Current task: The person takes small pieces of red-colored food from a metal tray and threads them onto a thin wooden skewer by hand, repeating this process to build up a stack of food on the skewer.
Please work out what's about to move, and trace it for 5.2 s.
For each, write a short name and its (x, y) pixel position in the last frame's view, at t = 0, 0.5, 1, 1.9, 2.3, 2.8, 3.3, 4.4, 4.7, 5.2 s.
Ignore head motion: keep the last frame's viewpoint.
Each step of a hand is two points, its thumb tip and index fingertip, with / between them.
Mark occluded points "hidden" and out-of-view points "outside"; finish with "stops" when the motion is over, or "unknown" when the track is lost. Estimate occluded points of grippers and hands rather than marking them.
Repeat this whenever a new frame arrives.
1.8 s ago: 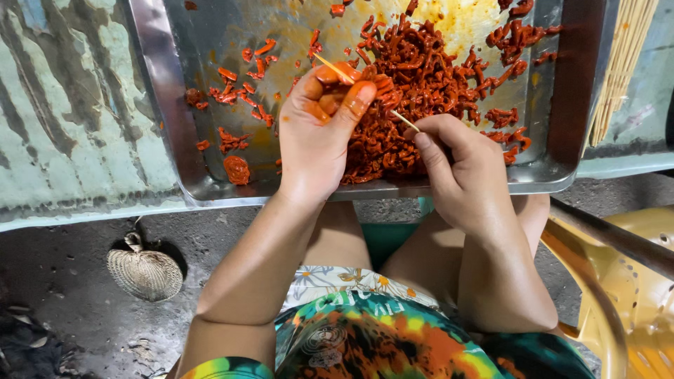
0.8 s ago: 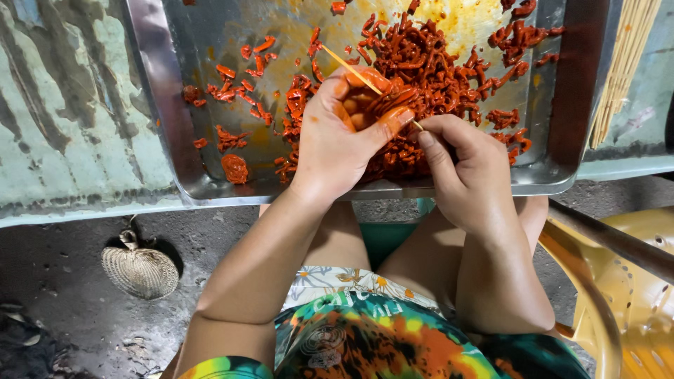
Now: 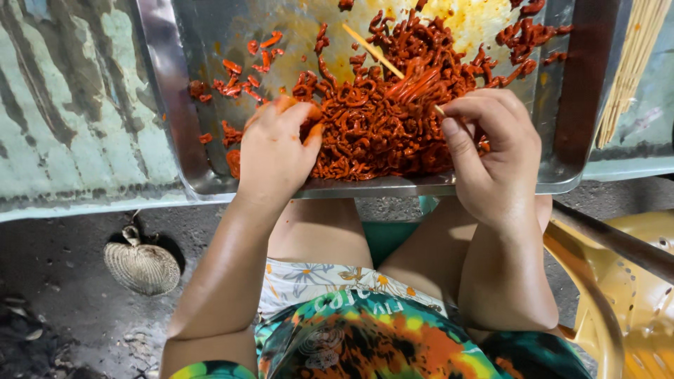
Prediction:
wooden skewer with red food: (400, 76) (394, 93) (382, 104) (387, 101) (391, 102) (414, 94) (411, 89) (589, 26) (584, 36) (525, 35)
red food piece: hidden (306, 71) (312, 66) (321, 73) (336, 78) (419, 94) (424, 92) hidden hidden hidden
left hand: (321, 127)/(313, 112) (298, 84)/(297, 65) (300, 80)/(290, 52) (302, 75)/(300, 63) (324, 79)/(321, 63) (409, 97)/(411, 80) (423, 90)/(404, 65) (491, 74)/outside (460, 67)/(509, 9) (367, 107)/(379, 79)
right hand: (447, 119)/(451, 117) (452, 133)/(454, 123) (443, 137)/(445, 128) (447, 135)/(448, 127) (451, 137)/(452, 127) (473, 135)/(475, 131) (464, 132)/(467, 120) (578, 88)/(576, 84) (577, 88)/(580, 85) (540, 94)/(536, 89)

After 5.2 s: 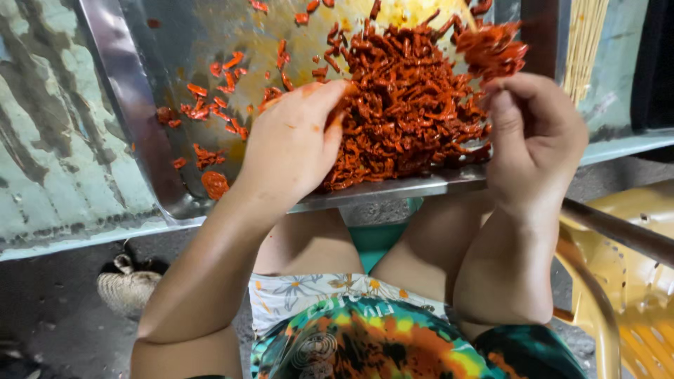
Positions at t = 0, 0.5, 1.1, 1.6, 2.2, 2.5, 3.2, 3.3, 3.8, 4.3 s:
wooden skewer with red food: (480, 38) (459, 48) (456, 46) (452, 48) (442, 57) (442, 53) stops
left hand: (338, 118)/(347, 90) (372, 72)/(370, 63) (354, 95)/(351, 66) (383, 85)/(377, 80) (370, 93)/(372, 62) (385, 81)/(388, 68) (420, 130)/(425, 110) (412, 116)/(414, 106) (324, 81)/(320, 72) (342, 102)/(338, 78)
right hand: (501, 92)/(497, 88) (484, 94)/(482, 92) (482, 97)/(484, 92) (481, 96)/(481, 93) (477, 103)/(477, 95) (477, 104)/(480, 95) (484, 100)/(488, 91) (480, 92)/(482, 88) (481, 105)/(483, 96) (480, 97)/(483, 89)

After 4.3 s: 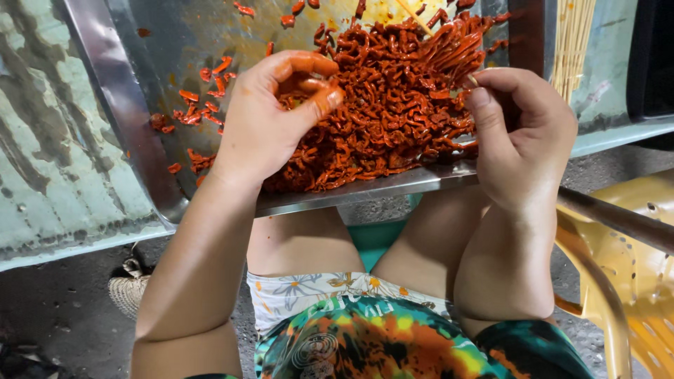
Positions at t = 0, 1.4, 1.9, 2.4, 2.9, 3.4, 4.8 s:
wooden skewer with red food: (438, 40) (447, 36) (447, 40) (435, 44) (415, 54) (392, 68) (387, 73)
red food piece: hidden hidden hidden (317, 74) (328, 51) (332, 43) (384, 69)
left hand: (336, 97)/(332, 73) (324, 141)/(356, 112) (329, 79)/(332, 57) (335, 80)/(324, 81) (323, 55)/(327, 48) (315, 46)/(317, 29) (374, 78)/(376, 64)
right hand: (477, 88)/(480, 79) (483, 81)/(487, 77) (485, 91)/(488, 84) (476, 94)/(480, 85) (466, 101)/(468, 92) (449, 105)/(449, 98) (445, 109)/(445, 102)

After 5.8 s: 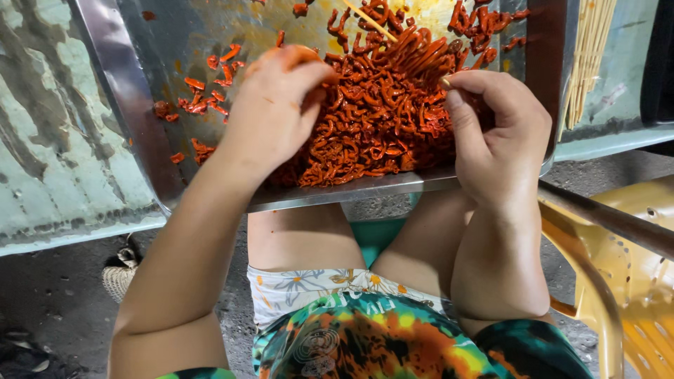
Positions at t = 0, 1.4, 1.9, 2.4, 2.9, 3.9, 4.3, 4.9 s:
wooden skewer with red food: (402, 46) (374, 80) (380, 76) (386, 73) (383, 75) (378, 86) (383, 79) (383, 80)
red food piece: hidden (319, 56) (370, 72) hidden hidden hidden hidden hidden
red food piece: hidden hidden hidden (320, 93) (319, 68) (317, 56) (321, 52) (327, 57)
left hand: (320, 87)/(328, 70) (302, 61)/(302, 42) (358, 81)/(356, 57) (325, 93)/(321, 88) (309, 76)/(311, 61) (309, 63)/(299, 31) (295, 57)/(300, 39) (305, 66)/(306, 47)
right hand: (454, 95)/(455, 87) (435, 113)/(435, 102) (441, 108)/(441, 104) (445, 107)/(447, 103) (444, 111)/(445, 104) (446, 121)/(444, 110) (444, 111)/(446, 107) (444, 113)/(446, 109)

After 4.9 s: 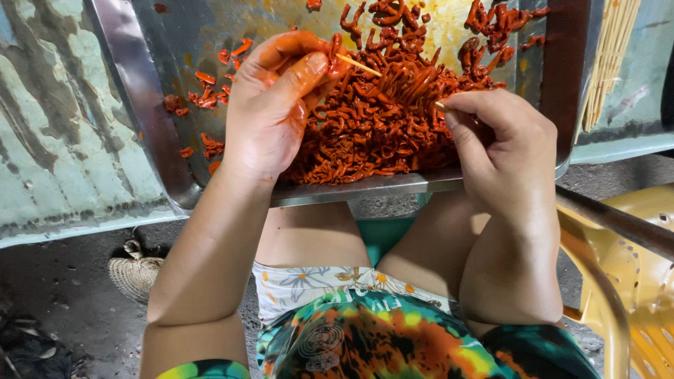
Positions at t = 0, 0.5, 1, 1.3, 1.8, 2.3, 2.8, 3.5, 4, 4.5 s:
wooden skewer with red food: (390, 79) (394, 74) (421, 51) (425, 53) (457, 40) (451, 44) (411, 61) (408, 61) (410, 63) (403, 65)
red food piece: (334, 55) (382, 68) hidden hidden hidden hidden hidden hidden hidden hidden
red food piece: hidden hidden hidden hidden (386, 17) (370, 18) (349, 19) (355, 24) (363, 28) (390, 53)
left hand: (312, 64)/(313, 45) (354, 62)/(353, 42) (338, 81)/(332, 70) (335, 58)/(332, 47) (386, 31)/(383, 6) unknown
right hand: (451, 113)/(454, 108) (456, 113)/(458, 106) (480, 100)/(480, 92) (485, 101)/(487, 91) (505, 91)/(511, 81) (503, 95)/(504, 86) (475, 104)/(477, 91) (473, 104)/(472, 93) (470, 101)/(472, 89) (464, 107)/(465, 96)

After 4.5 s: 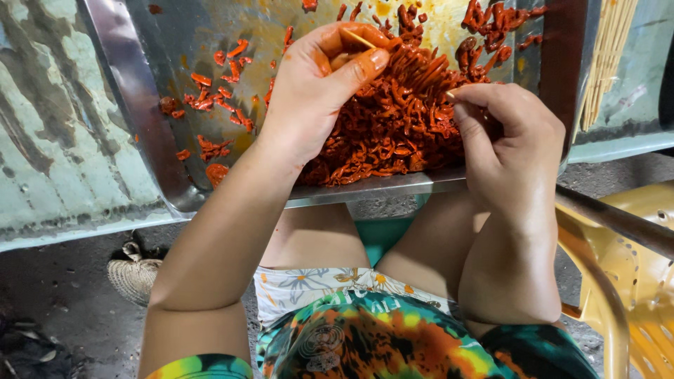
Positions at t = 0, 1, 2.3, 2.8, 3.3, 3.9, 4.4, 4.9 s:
wooden skewer with red food: (400, 64) (387, 47) (399, 59) (399, 61) (457, 25) stops
clump of red food pieces: hidden hidden hidden hidden (388, 97) (351, 27) (373, 57) (373, 57)
left hand: (379, 61)/(379, 38) (399, 77)/(385, 33) (322, 24)/(328, 7) (324, 24)/(331, 7) (398, 126)/(409, 62) (359, 55)/(347, 14) (321, 128)/(341, 94) (358, 66)/(362, 44)
right hand: (462, 107)/(463, 96) (446, 96)/(444, 98) (463, 106)/(462, 97) (461, 106)/(459, 98) (502, 84)/(503, 72) (499, 89)/(500, 76) (503, 87)/(505, 74) (497, 92)/(501, 78)

